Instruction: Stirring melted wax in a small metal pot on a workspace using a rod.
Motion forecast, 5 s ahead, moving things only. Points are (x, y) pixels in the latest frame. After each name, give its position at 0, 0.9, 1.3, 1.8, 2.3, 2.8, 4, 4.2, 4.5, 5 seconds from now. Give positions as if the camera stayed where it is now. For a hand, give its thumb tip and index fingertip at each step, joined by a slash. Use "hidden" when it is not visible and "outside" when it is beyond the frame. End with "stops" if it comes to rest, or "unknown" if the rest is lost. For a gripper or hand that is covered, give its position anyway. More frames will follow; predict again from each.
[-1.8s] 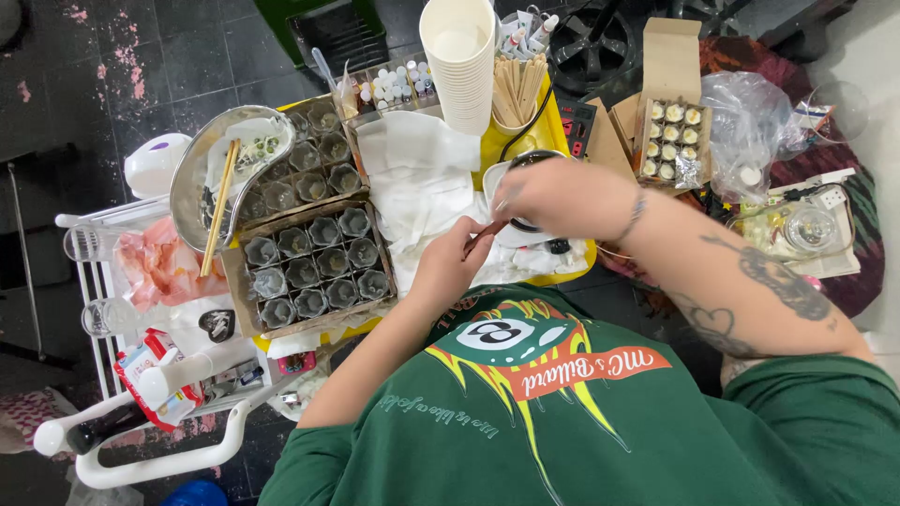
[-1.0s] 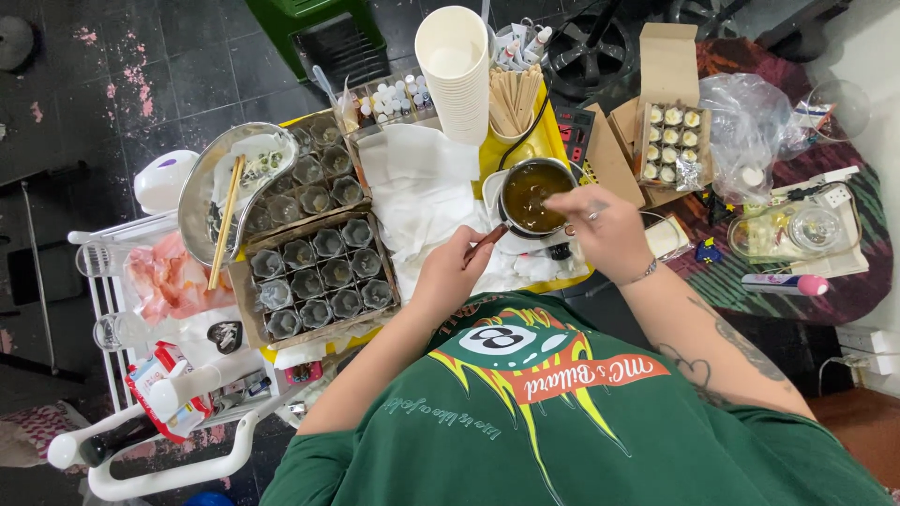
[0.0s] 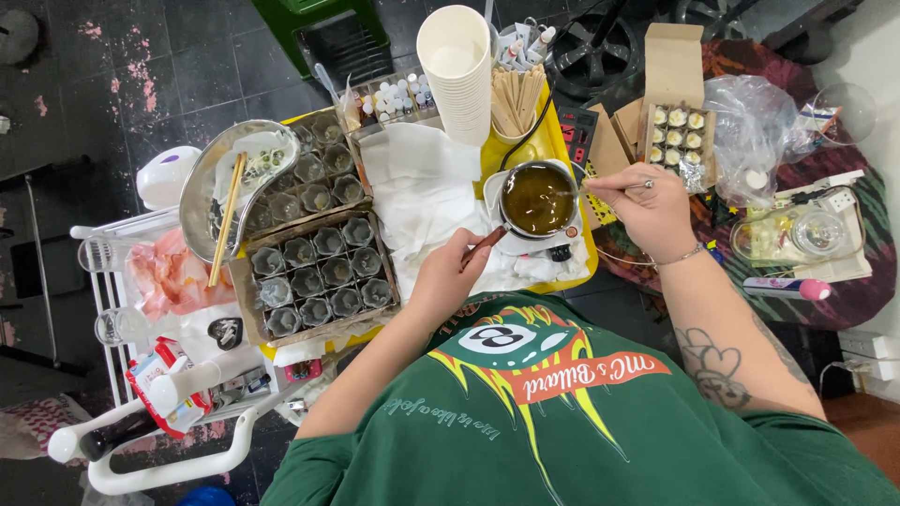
thin metal stirring rod: (599, 190) (599, 195) (576, 192) (582, 179) (591, 177) (597, 173) (568, 177) (567, 203) (582, 169) (523, 153)
right hand: (594, 192)/(591, 185) (593, 199)/(587, 193) (581, 197)/(567, 191) (581, 186)/(573, 180) (598, 179)/(586, 175) (597, 177)/(589, 170) (568, 183)/(558, 179) (566, 213)/(554, 207) (582, 174)/(572, 169) (533, 156)/(516, 152)

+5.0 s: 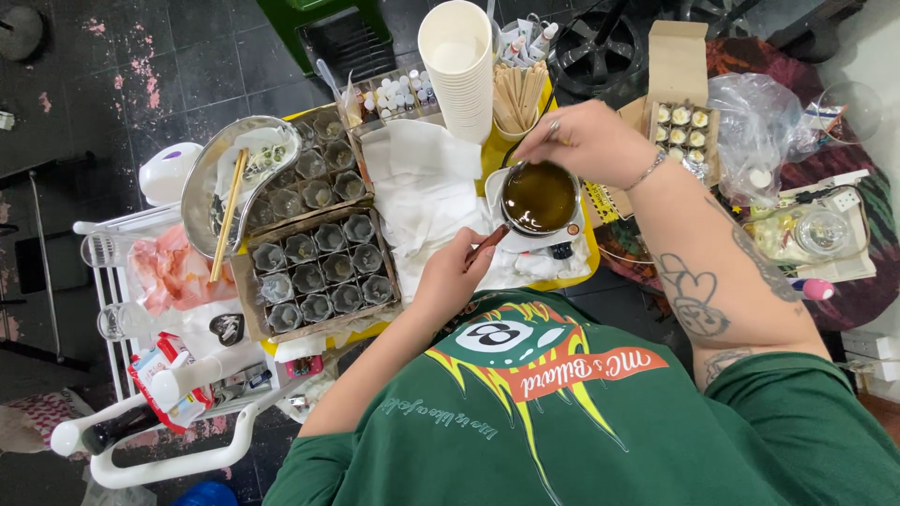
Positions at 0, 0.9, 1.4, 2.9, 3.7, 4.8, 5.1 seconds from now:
thin metal stirring rod: (529, 153) (593, 167) (518, 227) (501, 167) (574, 141) (566, 151) (593, 135)
right hand: (539, 156)/(522, 153) (589, 172)/(585, 165) (531, 249)/(506, 255) (495, 165)/(489, 163) (591, 115)/(591, 112) (579, 127)/(580, 125) (606, 112)/(609, 108)

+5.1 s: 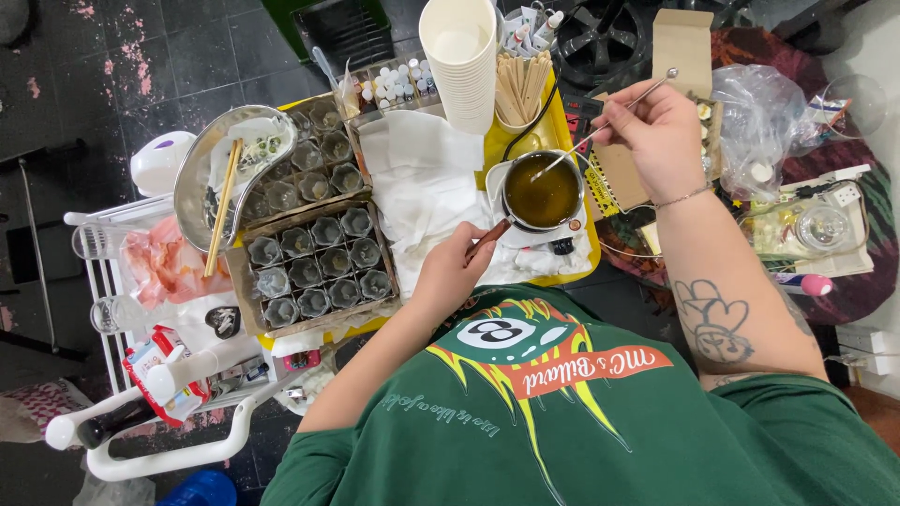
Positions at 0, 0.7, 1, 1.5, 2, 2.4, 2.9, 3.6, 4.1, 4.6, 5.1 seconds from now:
thin metal stirring rod: (598, 129) (538, 176) (563, 182) (584, 183) (553, 214) (556, 264) (595, 177) (595, 197) (588, 200) (579, 202) (583, 215)
right hand: (611, 106)/(614, 102) (534, 178)/(535, 180) (569, 185)/(561, 183) (583, 188)/(580, 178) (547, 220)/(541, 211) (565, 280)/(542, 278) (597, 179)/(592, 173) (596, 198)/(589, 190) (587, 204)/(585, 194) (584, 208)/(574, 199) (578, 221)/(573, 210)

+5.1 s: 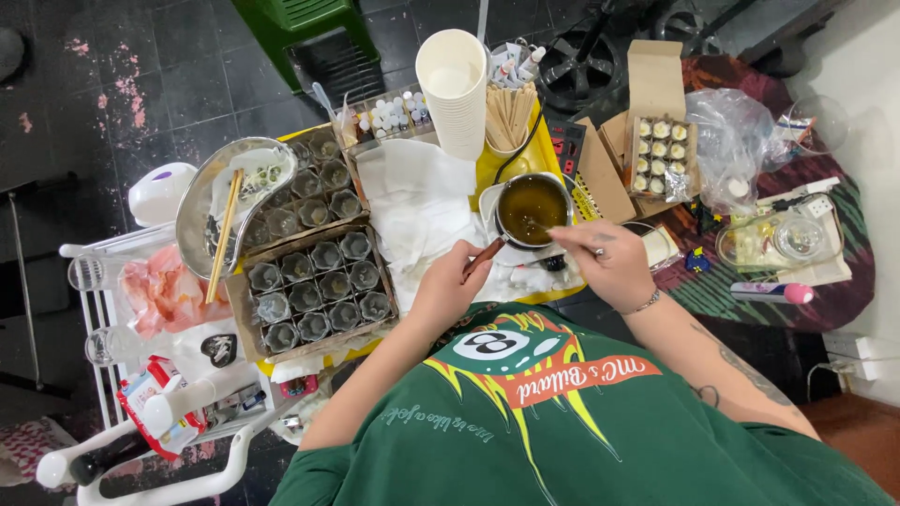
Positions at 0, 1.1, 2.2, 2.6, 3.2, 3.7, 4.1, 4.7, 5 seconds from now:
thin metal stirring rod: (565, 238) (560, 227) (560, 233) (570, 239) (567, 239) (572, 243) (547, 194) (575, 158) (587, 157)
right hand: (562, 243)/(556, 233) (560, 233)/(552, 223) (559, 239)/(548, 227) (570, 245)/(559, 235) (567, 246)/(555, 233) (573, 249)/(560, 237) (544, 199)/(531, 187) (577, 162)/(568, 154) (592, 158)/(587, 153)

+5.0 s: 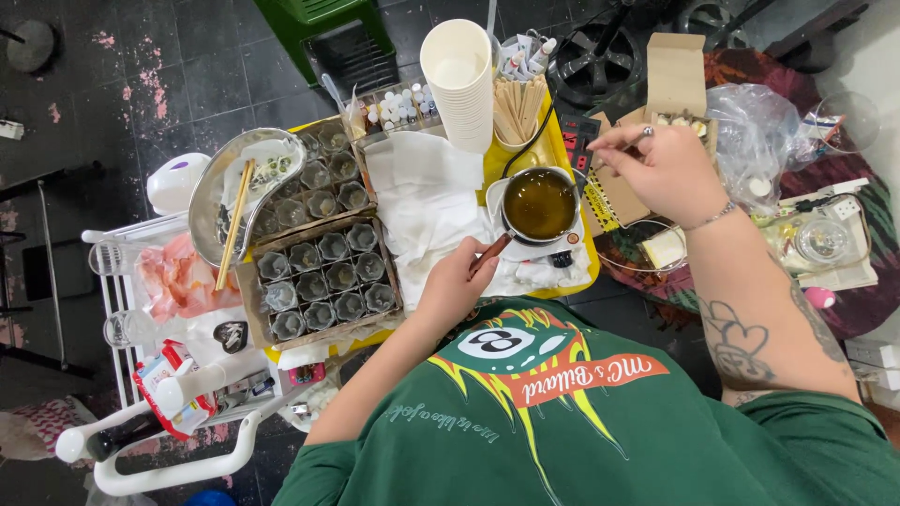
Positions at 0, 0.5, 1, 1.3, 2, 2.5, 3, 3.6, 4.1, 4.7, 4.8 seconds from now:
thin metal stirring rod: (598, 153) (601, 153) (600, 161) (611, 172) (590, 206) (590, 212) (575, 199) (570, 203) (553, 216) (558, 209) (564, 203)
right hand: (603, 155)/(598, 149) (603, 154)/(595, 147) (605, 163)/(596, 155) (611, 174)/(605, 167) (590, 217)/(580, 206) (592, 220)/(580, 209) (576, 205)/(563, 194) (571, 205)/(558, 194) (550, 216)/(533, 209) (553, 211)/(541, 206) (563, 205)/(550, 197)

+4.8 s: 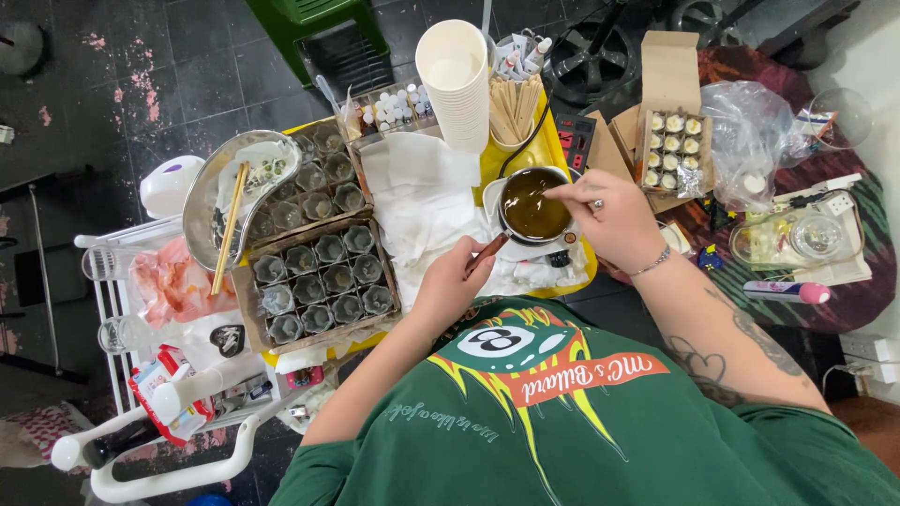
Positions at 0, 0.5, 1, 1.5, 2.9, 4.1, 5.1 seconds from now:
thin metal stirring rod: (564, 200) (559, 210) (572, 211) (579, 197) (595, 185) stops
right hand: (563, 202)/(550, 194) (554, 214)/(540, 209) (571, 218)/(558, 213) (582, 201)/(567, 194) (598, 188)/(584, 185) (596, 194)/(581, 190) (602, 192)/(587, 191)

